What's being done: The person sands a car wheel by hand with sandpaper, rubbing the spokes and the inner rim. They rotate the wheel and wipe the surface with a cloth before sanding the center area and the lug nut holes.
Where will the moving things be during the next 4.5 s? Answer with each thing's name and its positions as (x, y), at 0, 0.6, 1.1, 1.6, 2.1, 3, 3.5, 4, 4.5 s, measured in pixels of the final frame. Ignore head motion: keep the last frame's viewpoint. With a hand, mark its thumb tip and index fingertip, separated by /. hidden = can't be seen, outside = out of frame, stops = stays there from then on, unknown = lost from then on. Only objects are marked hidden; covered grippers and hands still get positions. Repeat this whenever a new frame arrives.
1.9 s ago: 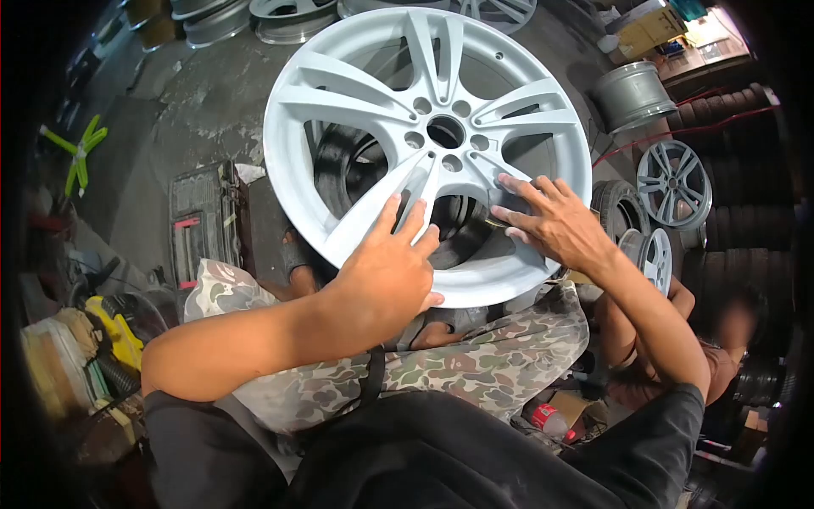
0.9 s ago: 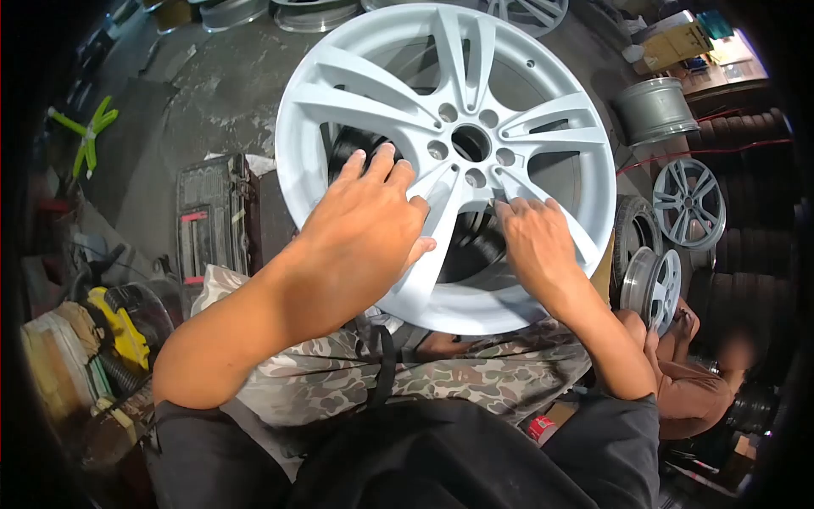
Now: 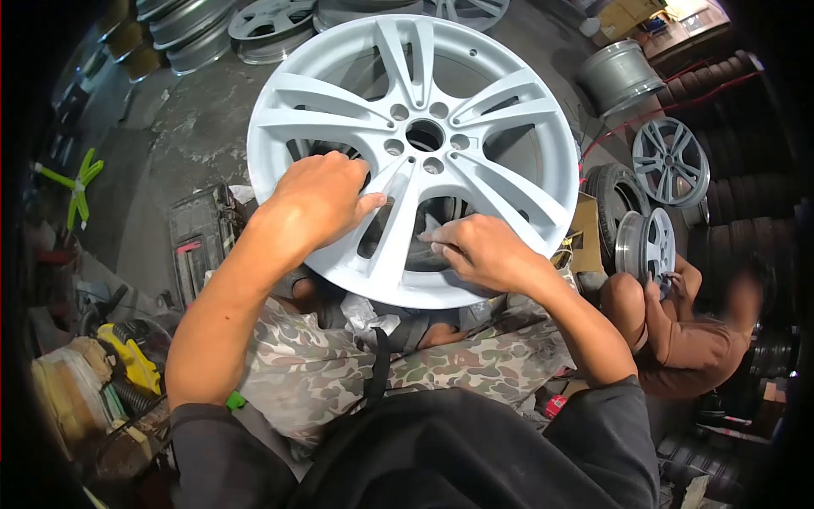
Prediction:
small folded piece of sandpaper: (431, 229) (449, 203) (510, 204) (459, 161) (456, 170) (538, 217) (514, 219) (491, 190) (490, 181)
left hand: (377, 201)/(357, 178) (402, 203)/(375, 180) (401, 206)/(372, 185) (396, 195)/(363, 183) (390, 185)/(357, 177) (465, 256)/(451, 237) (486, 334)/(464, 309) (467, 315)/(458, 293) (464, 276)/(457, 253)
right hand: (446, 249)/(432, 230) (437, 201)/(432, 217) (489, 216)/(497, 190) (456, 190)/(465, 163) (460, 197)/(462, 173) (540, 213)/(548, 203) (528, 240)/(526, 222) (502, 197)/(496, 187) (497, 190)/(495, 186)

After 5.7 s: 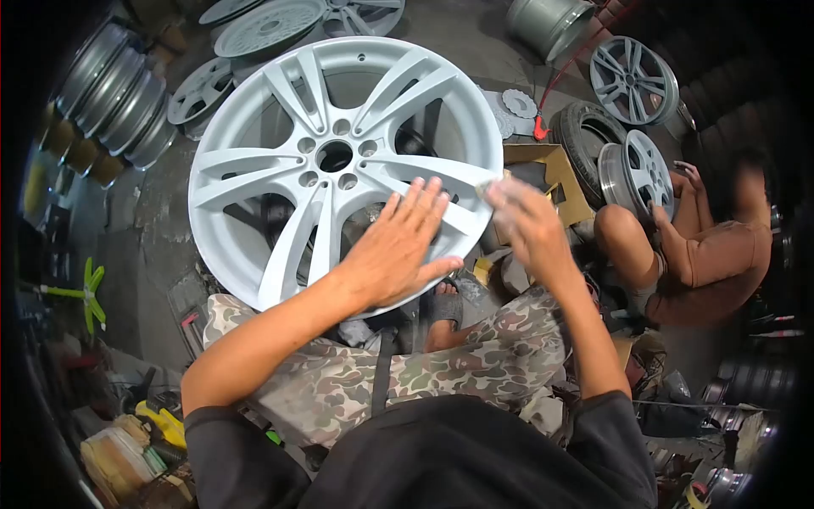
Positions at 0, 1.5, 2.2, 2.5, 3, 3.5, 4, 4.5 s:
small folded piece of sandpaper: (497, 186) (355, 159) (371, 164) (371, 168) (455, 163) (463, 154) (445, 147) (428, 215)
left hand: (455, 263)/(439, 196) (521, 447)/(520, 419) outside/(625, 493) (509, 328)/(485, 322) (193, 193)/(188, 216) (217, 219)/(226, 241) (222, 219)/(230, 245) (214, 157)/(208, 178)
right hand: (502, 222)/(493, 197) (362, 175)/(352, 164) (382, 187)/(370, 171) (387, 183)/(377, 170) (471, 184)/(461, 167) (469, 151)/(467, 147) (438, 144)/(450, 156) (423, 203)/(439, 218)

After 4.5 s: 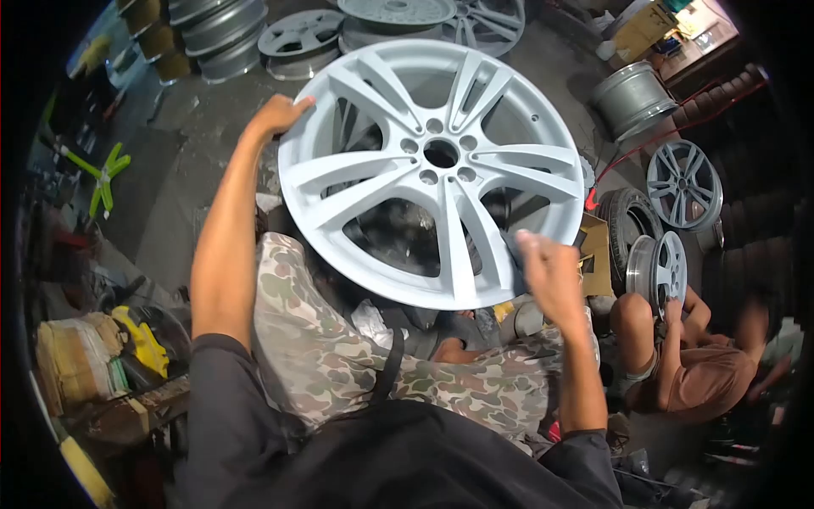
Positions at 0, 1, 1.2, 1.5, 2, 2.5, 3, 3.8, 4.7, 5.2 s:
small folded piece of sandpaper: (516, 244) (484, 258) (467, 219) (484, 269) (504, 287) (498, 289) (516, 297) (447, 232) (491, 224) (467, 186)
left hand: (312, 100)/(293, 117) (369, 207)/(339, 163) (370, 207)/(336, 167) (370, 202)/(336, 154) (372, 194)/(333, 151) (380, 189)/(338, 151) (382, 177)/(342, 151) (379, 178)/(347, 147) (466, 317)/(464, 251) (468, 313)/(459, 245)
right hand: (521, 233)/(521, 250) (480, 273)/(501, 267) (473, 245)/(491, 239) (484, 289)/(494, 289) (505, 287)/(504, 292) (491, 313)/(495, 290) (493, 321)/(502, 299) (450, 257)/(453, 234) (488, 251)/(492, 228) (458, 199)/(455, 184)

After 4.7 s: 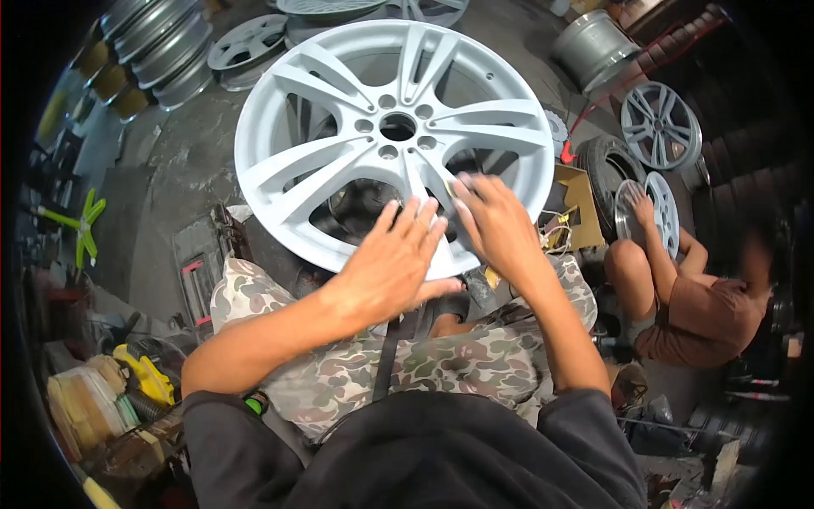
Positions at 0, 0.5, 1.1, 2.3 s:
white double-spoke alloy wheel: (396, 141) (383, 141) (377, 142) (385, 141)
small folded piece of sandpaper: (459, 186) (429, 153) (418, 155) (450, 187)
left hand: (449, 285)/(436, 217) (451, 280)/(429, 212) (447, 280)/(422, 213) (447, 302)/(436, 256)
right hand: (461, 213)/(460, 190) (421, 168)/(416, 153) (416, 162)/(422, 163) (456, 213)/(452, 202)

